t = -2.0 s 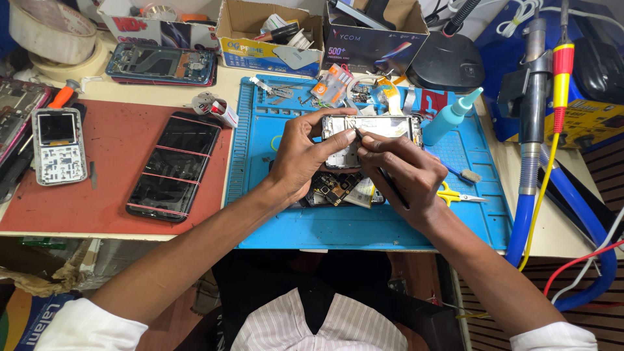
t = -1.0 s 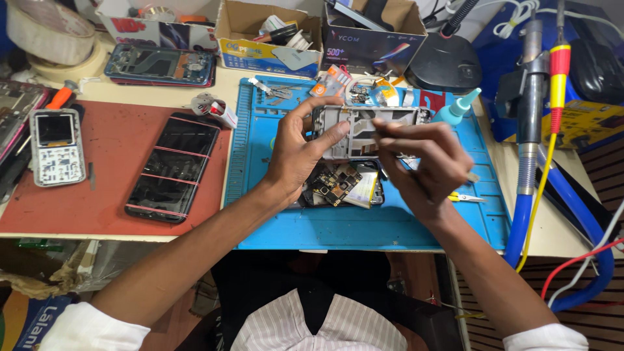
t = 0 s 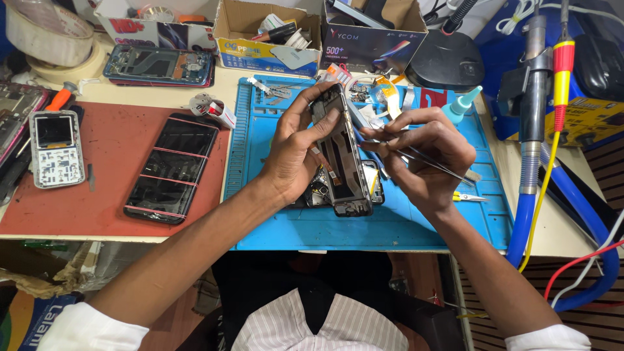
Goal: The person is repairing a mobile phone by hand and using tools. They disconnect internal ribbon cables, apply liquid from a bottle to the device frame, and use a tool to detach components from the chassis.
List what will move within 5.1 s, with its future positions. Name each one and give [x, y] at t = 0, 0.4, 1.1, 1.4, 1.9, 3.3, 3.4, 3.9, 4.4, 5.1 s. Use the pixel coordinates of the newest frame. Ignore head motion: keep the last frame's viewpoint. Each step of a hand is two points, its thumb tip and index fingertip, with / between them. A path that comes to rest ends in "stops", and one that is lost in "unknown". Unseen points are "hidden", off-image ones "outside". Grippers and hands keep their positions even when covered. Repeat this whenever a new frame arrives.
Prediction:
metal tweezers: [419, 159] [421, 163] [425, 160] [410, 169] [400, 173] [393, 172] [392, 172] [388, 177] [395, 174] [390, 179]
left hand: [333, 115]/[333, 86] [334, 115]/[330, 85] [340, 119]/[336, 88] [338, 118]/[331, 88] [335, 116]/[320, 88] [341, 123]/[320, 91] [341, 123]/[320, 92] [342, 126]/[317, 97] [344, 126]/[322, 98] [343, 129]/[324, 94]
right hand: [384, 148]/[393, 145] [378, 149]/[388, 148] [378, 154]/[387, 149] [374, 153]/[385, 156] [373, 157]/[376, 149] [365, 158]/[372, 153] [365, 160]/[371, 153] [364, 166]/[366, 158] [365, 156]/[374, 148] [364, 158]/[369, 157]

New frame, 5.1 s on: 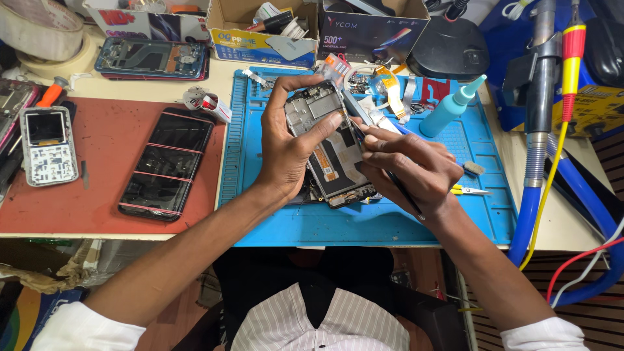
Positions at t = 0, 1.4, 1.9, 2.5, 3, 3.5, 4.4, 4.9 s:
phone chassis frame: [331, 145] [332, 145] [323, 138] [332, 136] [347, 142] [348, 141] [357, 140] [364, 134]
metal tweezers: [389, 174] [387, 173] [373, 136] [362, 179] stops
teal squeeze bottle: [449, 109] [449, 109] [449, 109] [449, 109] [445, 93] [427, 89] [422, 90] [420, 95]
left hand: [340, 122]/[319, 85] [338, 120]/[316, 88] [321, 100]/[307, 85] [317, 109]/[313, 88] [327, 117]/[325, 83] [334, 115]/[333, 97] [341, 117]/[330, 100] [348, 119]/[339, 99]
right hand: [361, 152]/[367, 151] [361, 153]/[368, 147] [395, 140]/[378, 124] [429, 106]/[490, 51] [412, 97]/[441, 71] [402, 98]/[424, 62] [403, 101]/[418, 66] [394, 106]/[413, 60]

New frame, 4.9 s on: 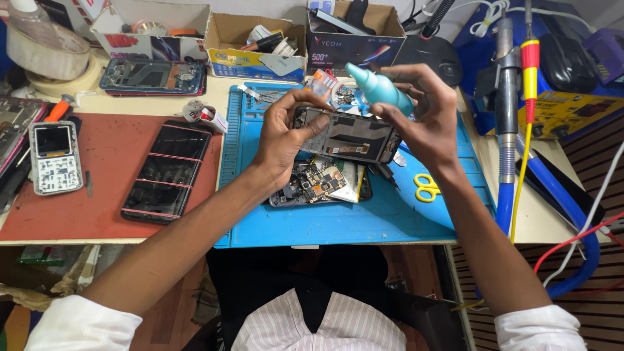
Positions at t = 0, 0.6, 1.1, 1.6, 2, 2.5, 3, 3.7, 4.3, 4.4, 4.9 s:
phone chassis frame: [346, 136] [340, 131] [340, 130] [340, 128] [341, 121] [338, 120] [329, 116] [319, 109] [319, 109] [325, 113] [340, 134]
metal tweezers: [342, 166] [342, 166] [342, 166] [342, 166] [342, 166] [342, 166] [342, 166] [365, 149] [403, 71] [421, 67] [355, 82]
teal squeeze bottle: [383, 93] [369, 101] [358, 95] [346, 93] [387, 64] [410, 103] [391, 117] stops
left hand: [331, 122]/[323, 106] [320, 118]/[323, 107] [320, 118]/[322, 103] [318, 117]/[321, 102] [314, 112]/[313, 95] [311, 112]/[309, 94] [304, 105]/[300, 91] [292, 99]/[288, 84] [290, 98]/[284, 87] [296, 101]/[292, 91] [314, 114]/[308, 99]
right hand: [369, 109]/[383, 70] [376, 119]/[372, 85] [371, 114]/[361, 79] [370, 109]/[360, 73] [403, 76]/[413, 44] [404, 114]/[416, 84] [427, 69]/[436, 71] [362, 140]/[374, 136] [428, 71]/[416, 62] [440, 72]/[437, 50] [380, 87]/[381, 77]

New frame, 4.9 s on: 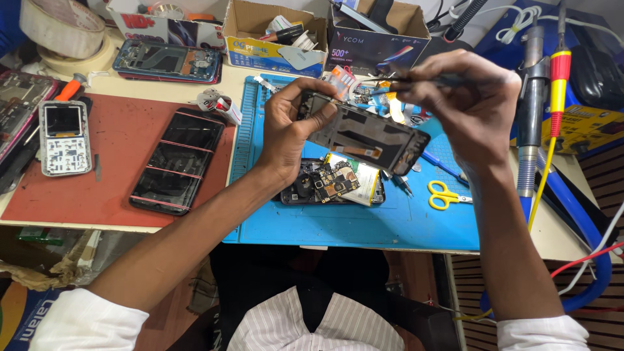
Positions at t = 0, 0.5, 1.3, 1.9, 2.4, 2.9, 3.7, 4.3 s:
phone chassis frame: [363, 134] [359, 136] [361, 142] [359, 143] [364, 151] [363, 132] [353, 124] [352, 128]
metal tweezers: [414, 84] [403, 111] [403, 129] [399, 131] [403, 126] [421, 102] [392, 107] [391, 108]
left hand: [336, 110]/[332, 93] [337, 112]/[332, 95] [339, 117]/[334, 101] [339, 115]/[332, 101] [344, 121]/[338, 102] [340, 111]/[333, 96] [344, 112]/[339, 95] [349, 116]/[344, 82]
right hand: [418, 88]/[419, 76] [390, 116]/[404, 108] [389, 129]/[398, 120] [386, 131]/[395, 125] [385, 128]/[397, 121] [406, 99]/[417, 93] [356, 109]/[362, 100] [356, 107]/[359, 90]

